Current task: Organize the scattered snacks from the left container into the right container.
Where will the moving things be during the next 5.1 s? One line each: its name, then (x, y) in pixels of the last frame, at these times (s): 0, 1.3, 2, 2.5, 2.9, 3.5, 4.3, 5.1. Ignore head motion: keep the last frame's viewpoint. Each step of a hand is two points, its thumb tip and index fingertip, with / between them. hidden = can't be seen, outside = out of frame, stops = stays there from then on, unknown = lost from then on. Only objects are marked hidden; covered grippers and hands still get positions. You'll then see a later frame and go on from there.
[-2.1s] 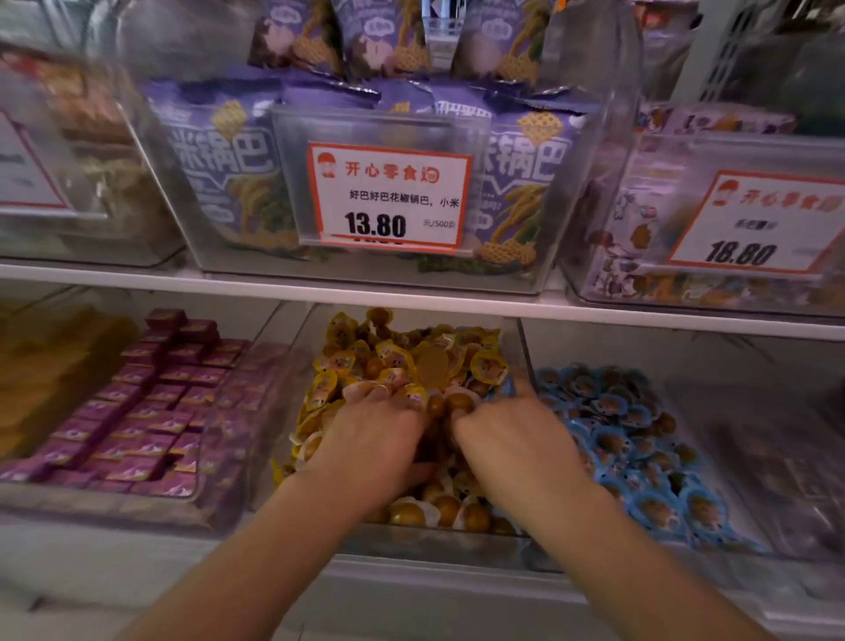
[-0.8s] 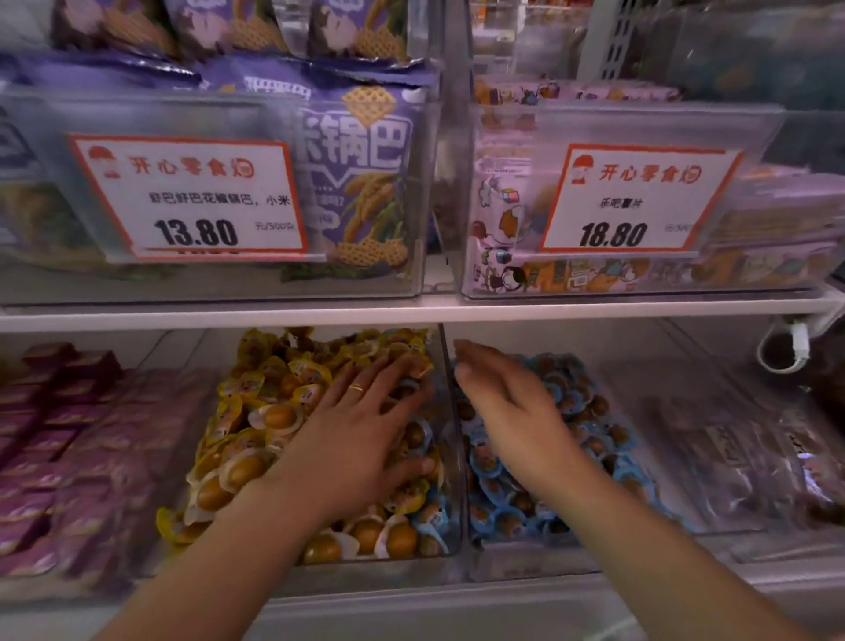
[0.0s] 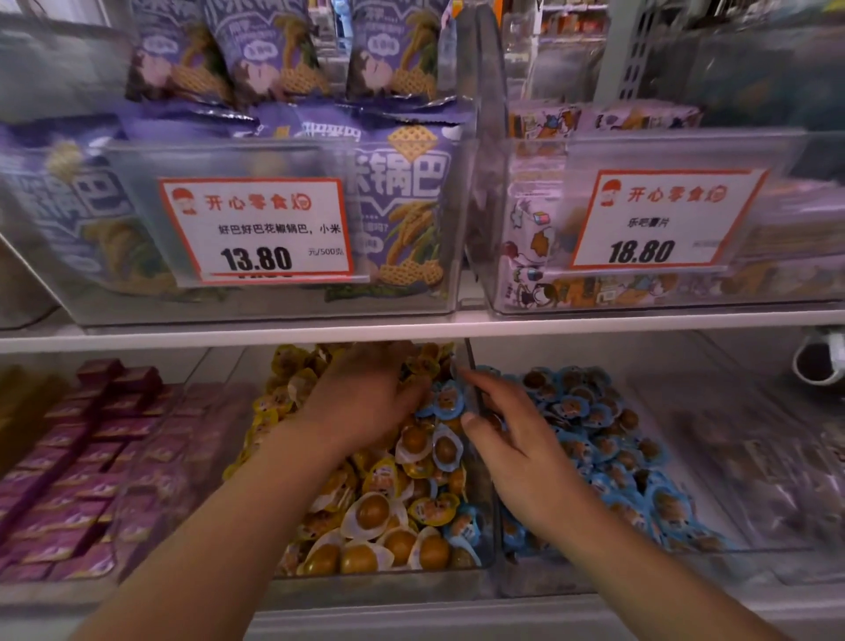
blue-wrapped egg snacks: (446, 399) (381, 410) (484, 409) (566, 401) hidden hidden hidden hidden
left hand: (427, 381)/(413, 351) (418, 412)/(412, 384) (497, 455)/(489, 355) (448, 446)/(462, 419) (436, 490)/(442, 431) (442, 437)/(417, 454) (447, 479)/(451, 393) (338, 387)/(347, 392)
right hand: (465, 411)/(461, 365) (467, 409)/(462, 366) (443, 404)/(421, 395) (552, 366)/(533, 372) (467, 427)/(457, 371) (471, 434)/(458, 372) (469, 433)/(457, 373) (395, 414)/(384, 361)

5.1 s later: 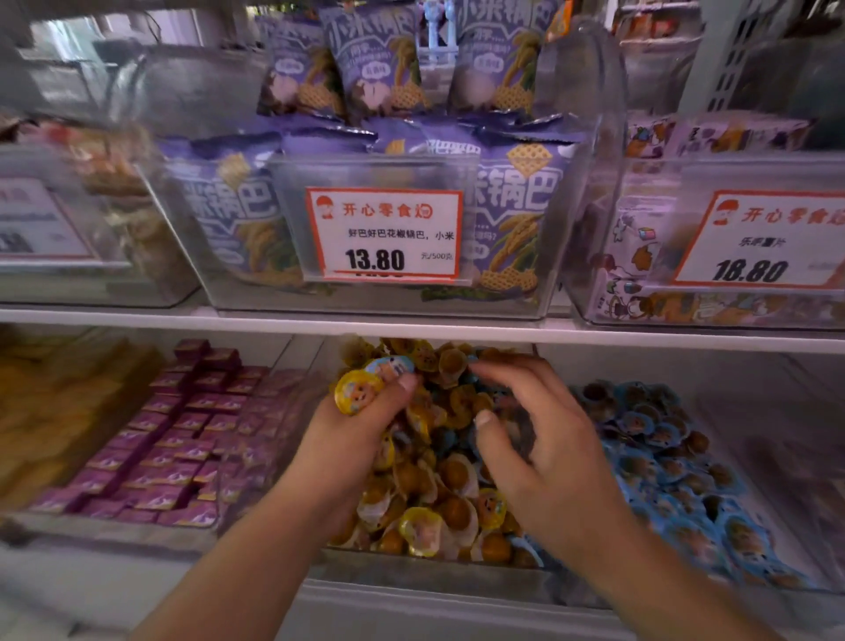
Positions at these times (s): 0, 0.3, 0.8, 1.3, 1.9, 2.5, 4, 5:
blue-wrapped egg snack: (391, 369) (381, 376) (395, 400) (411, 391) hidden hidden hidden hidden
yellow-wrapped egg snack: (357, 391) (371, 424) (359, 396) hidden hidden hidden hidden hidden
blue-wrapped egg snack: hidden hidden (435, 472) (462, 424) hidden hidden hidden hidden
blue-wrapped egg snacks: hidden hidden hidden hidden hidden hidden (409, 413) (381, 424)
left hand: (418, 381)/(421, 387) (393, 382)/(419, 391) (389, 390)/(397, 376) (420, 381)/(429, 363) (503, 406)/(511, 399) (486, 388)/(491, 350) (414, 400)/(433, 400) (415, 441)/(398, 421)
right hand: (475, 411)/(466, 361) (417, 416)/(395, 407) (401, 477)/(402, 402) (468, 402)/(451, 386) (643, 358)/(625, 373) (545, 419)/(528, 386) (503, 436)/(490, 406) (476, 478)/(456, 418)

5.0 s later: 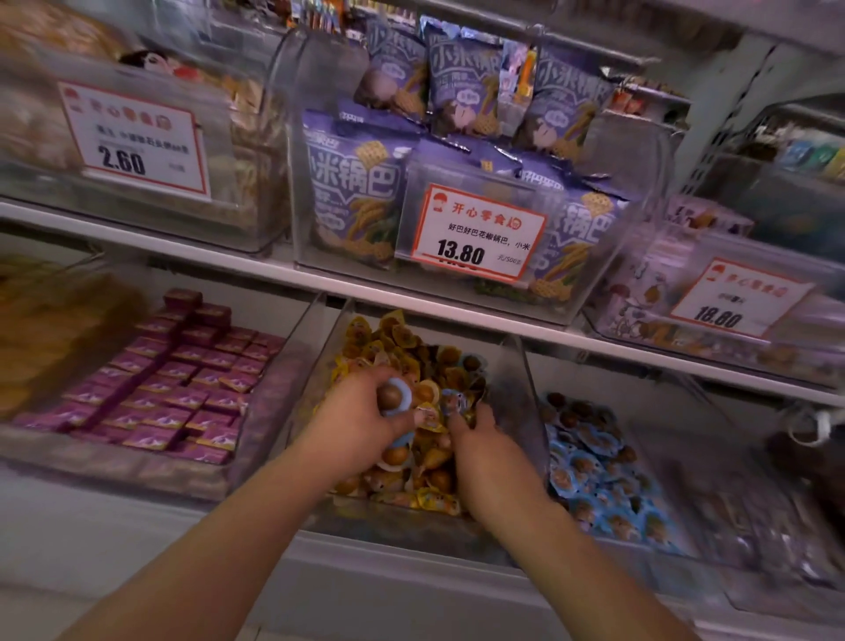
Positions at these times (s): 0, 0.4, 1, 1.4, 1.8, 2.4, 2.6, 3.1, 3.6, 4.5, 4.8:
blue-wrapped egg snacks: (392, 397) (363, 365) (393, 368) (504, 421) (633, 421) hidden hidden hidden hidden hidden hidden
blue-wrapped egg snack: (454, 403) (467, 389) (470, 414) hidden hidden hidden hidden hidden hidden hidden hidden
blue-wrapped egg snack: hidden hidden hidden hidden hidden hidden hidden hidden hidden (492, 364) (520, 367)
left hand: (421, 415)/(408, 396) (398, 360)/(380, 356) (426, 365)/(410, 358) (531, 427)/(522, 351) (566, 412)/(557, 362) (471, 449)/(481, 424) (457, 420)/(470, 402) (466, 410)/(442, 431) (468, 448)/(458, 427) (496, 344)/(487, 356) (509, 343)/(515, 350)
right hand: (461, 457)/(448, 404) (440, 389)/(447, 375) (469, 363)/(457, 380) (498, 386)/(465, 381) (594, 423)/(601, 403) (571, 414)/(551, 398) (513, 431)/(498, 409) (495, 424)/(476, 398) (530, 408)/(512, 401) (551, 392)/(534, 382) (562, 384)/(543, 361)

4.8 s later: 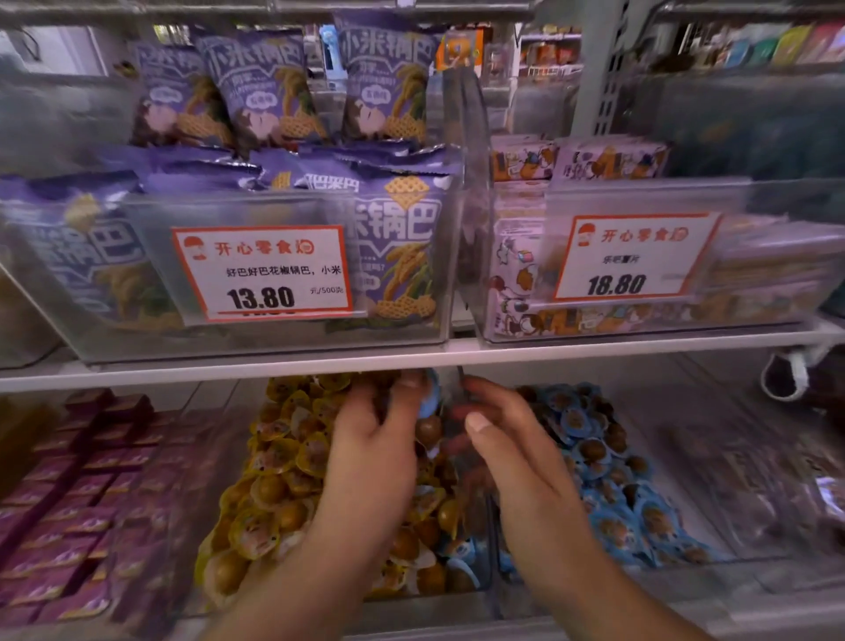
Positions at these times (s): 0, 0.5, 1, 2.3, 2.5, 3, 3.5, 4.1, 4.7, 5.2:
blue-wrapped egg snack: (428, 395) (589, 419) hidden hidden hidden hidden hidden hidden hidden hidden
blue-wrapped egg snacks: hidden hidden hidden (364, 435) (349, 446) (324, 450) (516, 433) hidden hidden hidden
left hand: (406, 370)/(419, 375) (517, 437)/(506, 394) (407, 392)/(404, 376) (349, 436)/(385, 427) (352, 457)/(380, 442) (362, 439)/(356, 404) (543, 533)/(478, 377) (449, 470)/(466, 447) (416, 487)/(420, 476) (434, 480)/(437, 469)
right hand: (462, 412)/(445, 384) (560, 397)/(547, 394) (480, 435)/(481, 381) (447, 437)/(432, 395) (359, 502)/(352, 424) (364, 436)/(337, 411) (495, 418)/(489, 407) (578, 413)/(563, 405) (460, 441)/(445, 438) (462, 446)/(445, 443)

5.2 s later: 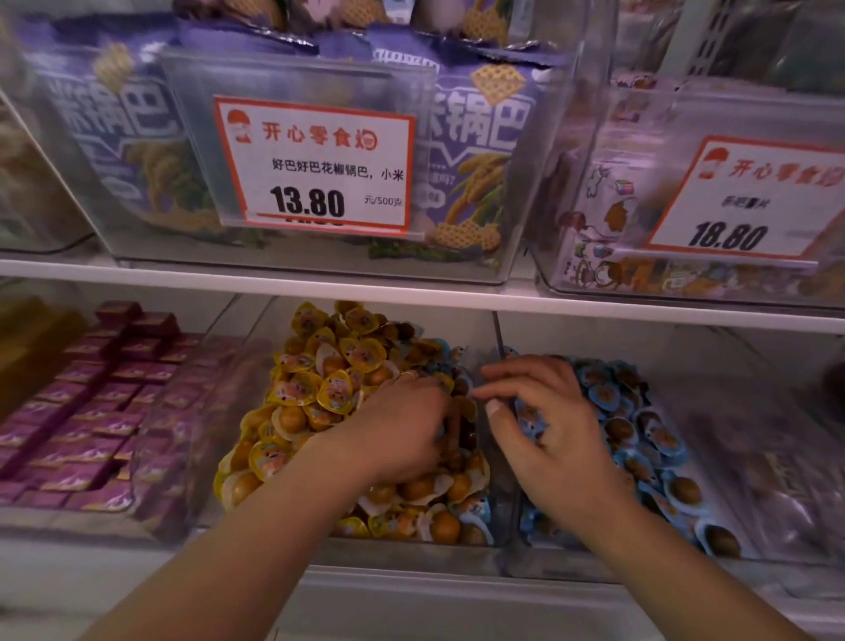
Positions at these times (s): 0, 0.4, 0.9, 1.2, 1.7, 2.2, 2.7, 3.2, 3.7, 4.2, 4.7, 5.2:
blue-wrapped egg snack: hidden hidden hidden hidden (464, 453) (440, 413) (406, 357) (341, 356) (347, 339) (443, 384) (472, 393) (431, 422)
left hand: (455, 434)/(458, 424) (452, 434)/(471, 425) (468, 478)/(491, 427) (472, 456)/(486, 411) (460, 460)/(486, 419) (472, 427)/(473, 385) (400, 328)/(400, 352) (362, 341)/(378, 365) (346, 307)/(377, 348) (447, 389)/(462, 366) (428, 364)/(441, 343) (385, 350)/(414, 322)
right hand: (493, 403)/(474, 398) (496, 399)/(478, 394) (502, 403)/(481, 399) (501, 403)/(480, 399) (499, 401)/(478, 398) (498, 404)/(479, 399) (484, 352)/(464, 336) (384, 361)/(359, 372) (382, 371)/(365, 375) (453, 346)/(398, 349) (430, 378)/(446, 320) (425, 409)/(394, 378)

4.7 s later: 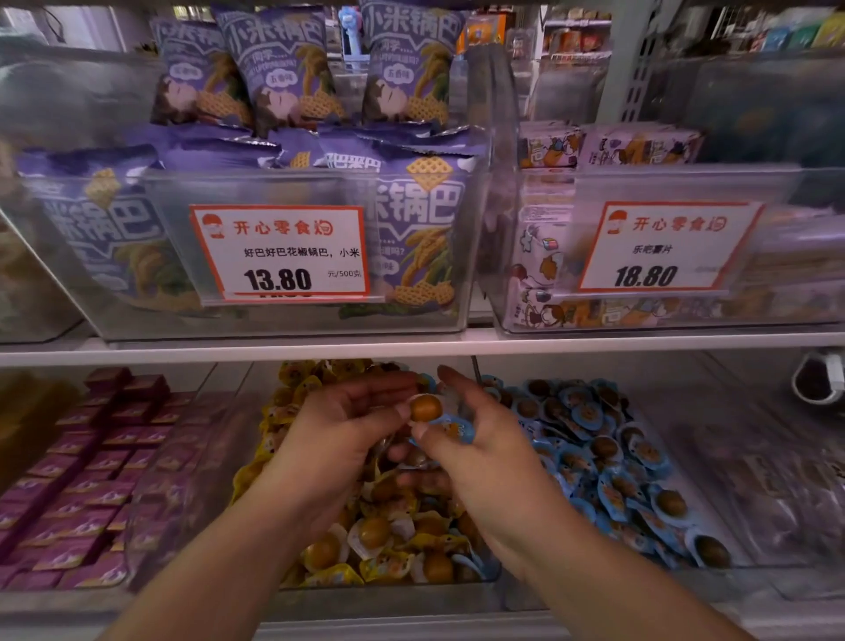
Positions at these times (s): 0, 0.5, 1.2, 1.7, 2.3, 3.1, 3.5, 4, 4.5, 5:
blue-wrapped egg snack: (452, 431) (416, 462) (474, 432) hidden hidden hidden hidden hidden hidden hidden
blue-wrapped egg snack: hidden (383, 431) (428, 405) hidden hidden hidden hidden hidden hidden hidden
blue-wrapped egg snacks: hidden hidden hidden hidden hidden (420, 436) (422, 427) (424, 411) (363, 466) (388, 437)
yellow-wrapped egg snack: hidden hidden hidden hidden hidden hidden hidden (376, 384) (311, 465) (311, 443)
left hand: (408, 407)/(419, 385) (368, 396)/(392, 367) (371, 366)/(401, 382) (443, 414)/(440, 389) (413, 418)/(430, 412) (435, 455)/(409, 397) (425, 434)/(428, 401) (424, 395)/(415, 386) (360, 458)/(357, 407) (335, 432)/(352, 402)
right hand: (411, 420)/(422, 363) (409, 451)/(378, 422) (424, 415)/(414, 413) (611, 407)/(604, 409) (542, 429)/(529, 434) (497, 450)/(485, 447) (497, 452)/(484, 452) (515, 409)/(498, 405) (376, 416)/(323, 429) (377, 411)/(367, 411)

